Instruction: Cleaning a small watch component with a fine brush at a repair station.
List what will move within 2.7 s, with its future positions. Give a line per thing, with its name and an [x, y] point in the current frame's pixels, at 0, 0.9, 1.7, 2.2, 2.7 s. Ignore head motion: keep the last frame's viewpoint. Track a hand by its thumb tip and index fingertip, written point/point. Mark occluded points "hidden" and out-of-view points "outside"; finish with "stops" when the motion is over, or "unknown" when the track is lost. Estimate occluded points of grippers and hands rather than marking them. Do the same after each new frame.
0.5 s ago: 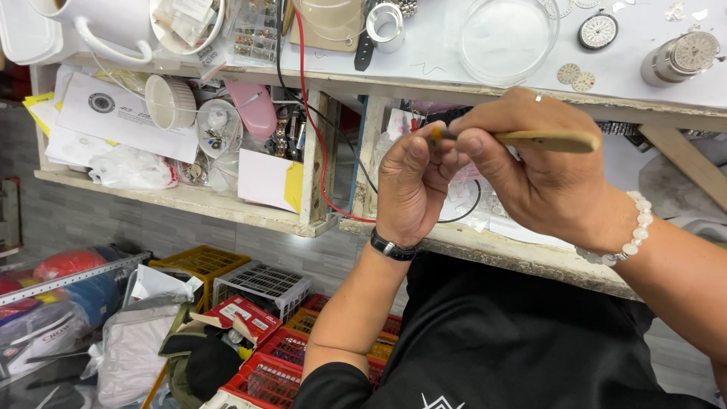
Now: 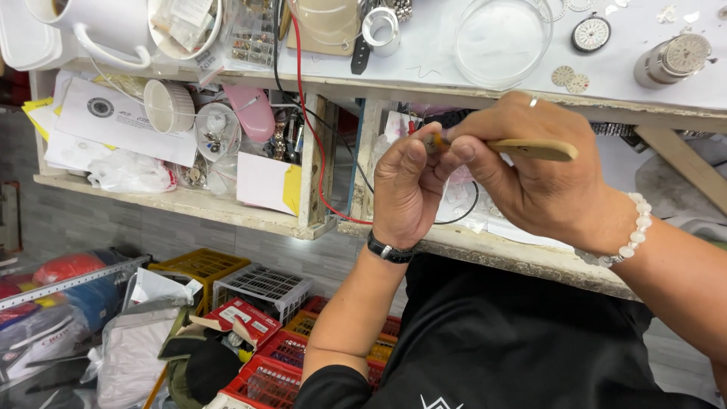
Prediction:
fine brush with wooden handle: [509, 145] [510, 138] [521, 157] [503, 153] [500, 151]
left hand: [418, 147]/[435, 128] [426, 149]/[435, 127] [418, 161]/[410, 135] [410, 157]/[415, 138] [410, 153]/[421, 139]
right hand: [460, 145]/[456, 140] [467, 139]/[460, 135] [483, 159]/[467, 144] [460, 154]/[450, 143] [457, 154]/[447, 141]

